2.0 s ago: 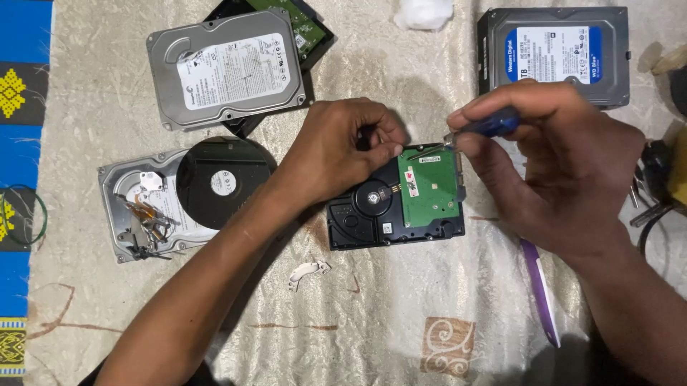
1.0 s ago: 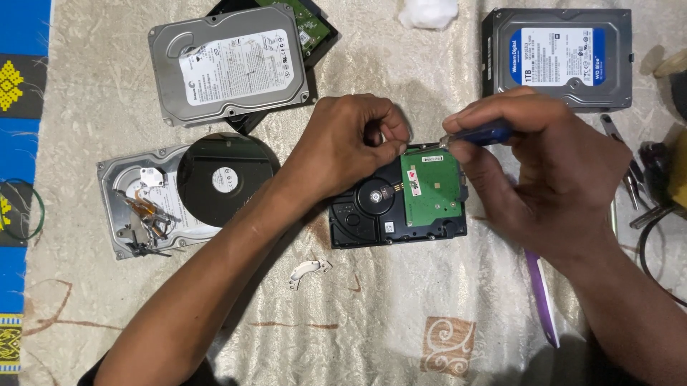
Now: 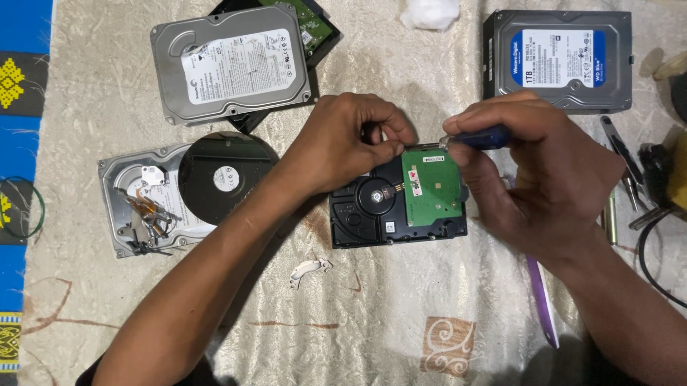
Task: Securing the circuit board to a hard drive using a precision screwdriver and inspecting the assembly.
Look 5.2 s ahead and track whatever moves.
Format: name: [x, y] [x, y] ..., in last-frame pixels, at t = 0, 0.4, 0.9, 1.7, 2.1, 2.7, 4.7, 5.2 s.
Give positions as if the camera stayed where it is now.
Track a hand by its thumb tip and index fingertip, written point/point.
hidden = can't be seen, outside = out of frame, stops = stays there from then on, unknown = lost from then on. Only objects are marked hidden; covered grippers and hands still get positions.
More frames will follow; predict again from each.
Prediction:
blue-handled precision screwdriver: [459, 142] [458, 142] [448, 139] [442, 131] [440, 120] [442, 132] [443, 142] [443, 141]
left hand: [401, 151]/[413, 145] [396, 160]/[412, 151] [395, 156]/[410, 149] [400, 164]/[426, 148] [426, 161]/[422, 151] [416, 169]/[422, 141] [441, 165]/[423, 152] [442, 165]/[427, 151]
right hand: [457, 144]/[472, 124] [451, 145]/[466, 128] [441, 147]/[458, 124] [402, 149]/[463, 106] [682, 157]/[648, 97] [466, 142]/[450, 112] unknown

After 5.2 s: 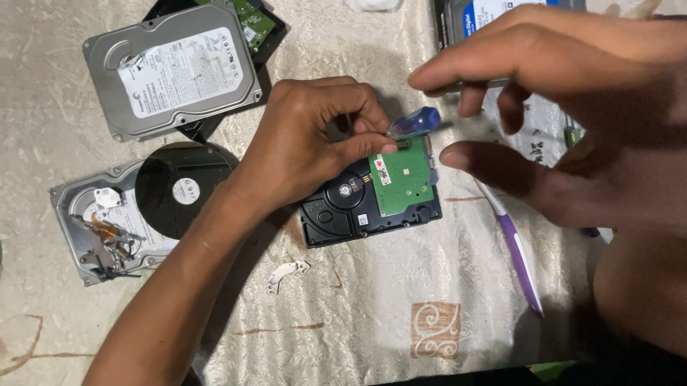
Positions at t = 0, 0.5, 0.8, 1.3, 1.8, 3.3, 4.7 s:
blue-handled precision screwdriver: [403, 128] [403, 123] [401, 128] [403, 133] [402, 137] [386, 120] [390, 133]
left hand: [405, 152]/[387, 140] [405, 154]/[394, 133] [404, 151]/[383, 140] [407, 154]/[383, 140] [405, 153]/[389, 140] [395, 146]/[384, 133] [382, 177]/[370, 141]

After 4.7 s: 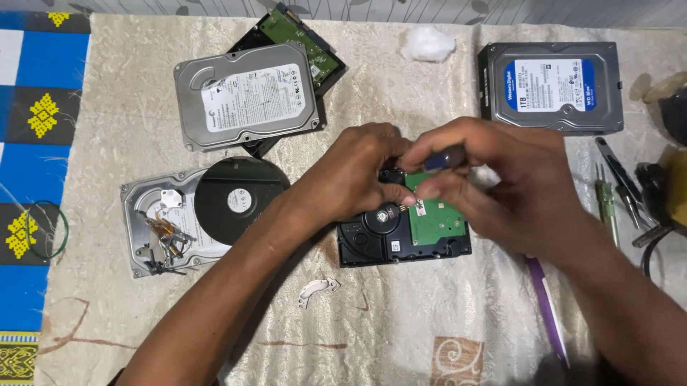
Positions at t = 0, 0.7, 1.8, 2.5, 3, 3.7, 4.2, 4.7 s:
blue-handled precision screwdriver: [435, 164] [456, 158] [454, 201] [461, 190] [450, 201] [557, 186] [604, 156] [578, 184]
left hand: [413, 205]/[405, 170] [412, 205]/[411, 170] [410, 225]/[419, 169] [411, 225]/[425, 166] [412, 224]/[425, 165] [413, 222]/[425, 164] [411, 220]/[428, 161] [412, 222]/[430, 161]
right hand: [415, 187]/[418, 160] [468, 162]/[451, 149] [457, 214]/[436, 194] [467, 193]/[462, 191] [451, 212]/[434, 206] [577, 196]/[546, 170] [580, 164]/[572, 151] [556, 187]/[558, 177]

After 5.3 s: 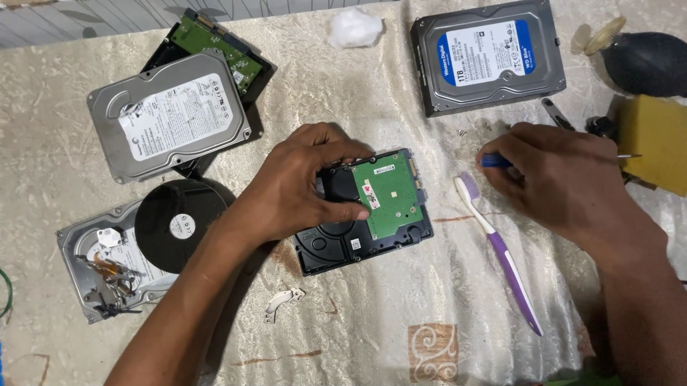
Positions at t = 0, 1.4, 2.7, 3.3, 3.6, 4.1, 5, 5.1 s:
blue-handled precision screwdriver: [505, 161] [495, 195] [602, 207] [580, 228] [584, 240] [614, 212] [485, 221] [492, 219]
tiny metal screw: hidden [442, 203] [420, 206] [427, 212] [427, 214] [426, 212] [425, 209] [434, 204]
left hand: [365, 221]/[370, 156] [400, 211]/[407, 177] [418, 216]/[414, 202] [426, 223]/[422, 211] [426, 222]/[422, 211] [416, 211]/[416, 209] [420, 213]/[421, 204] [407, 199]/[411, 189]
right hand: [488, 162]/[492, 153] [446, 213]/[447, 201] [581, 204]/[573, 210] [601, 240]/[541, 233] [590, 259]/[572, 248] [583, 215]/[579, 200] [428, 218]/[431, 209] [438, 214]/[438, 205]

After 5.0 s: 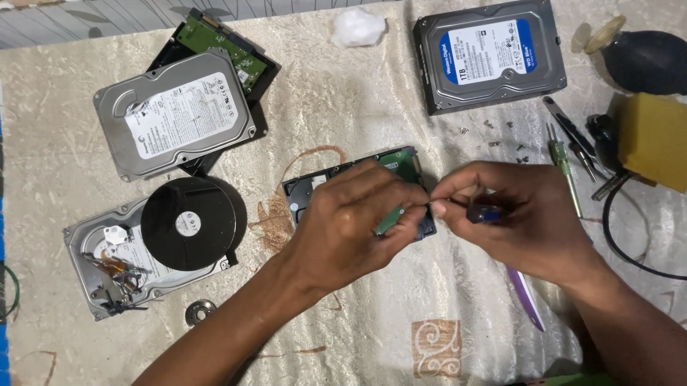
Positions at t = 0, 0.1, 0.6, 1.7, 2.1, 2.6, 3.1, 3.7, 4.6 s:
blue-handled precision screwdriver: [488, 214] [496, 212] [459, 169] [426, 157] [444, 143] [457, 115] [439, 119] [433, 123] [421, 128]
tiny metal screw: [429, 203] [438, 198] [414, 158] hidden hidden hidden hidden hidden hidden
left hand: [424, 207]/[425, 198] [412, 192]/[415, 183] [373, 173]/[374, 145] [373, 173]/[373, 149] [375, 173]/[375, 148] [388, 180]/[394, 147] stops
right hand: [432, 212]/[434, 203] [442, 208]/[442, 199] [429, 177]/[422, 157] [429, 161]/[410, 164] [419, 164]/[407, 143] [444, 130]/[453, 92] [422, 134]/[432, 105] [415, 140]/[423, 115] [392, 143]/[421, 116]

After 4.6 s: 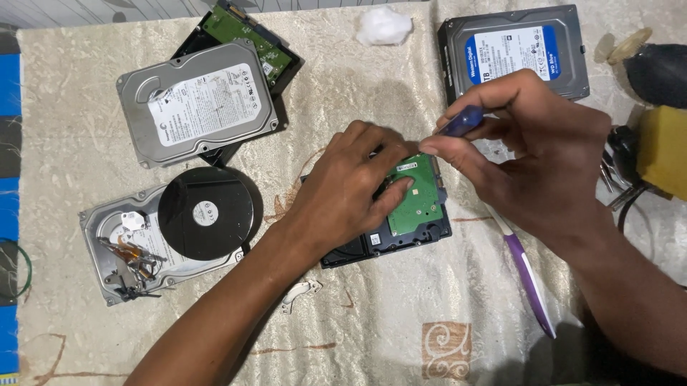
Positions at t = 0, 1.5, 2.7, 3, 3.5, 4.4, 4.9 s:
blue-handled precision screwdriver: [453, 129] [463, 118] [457, 133] [456, 133] [448, 137] stops
left hand: [411, 181]/[416, 148] [459, 153]/[448, 139] [440, 153]/[445, 112] [454, 151]/[446, 139] [455, 155]/[430, 149] [405, 182]/[414, 151] [398, 257]/[415, 151]
right hand: [422, 142]/[455, 116] [425, 129]/[487, 97] [456, 144]/[436, 121] [418, 160]/[474, 121] [478, 123]/[447, 121] [438, 127]/[436, 123] [445, 146]/[423, 138]

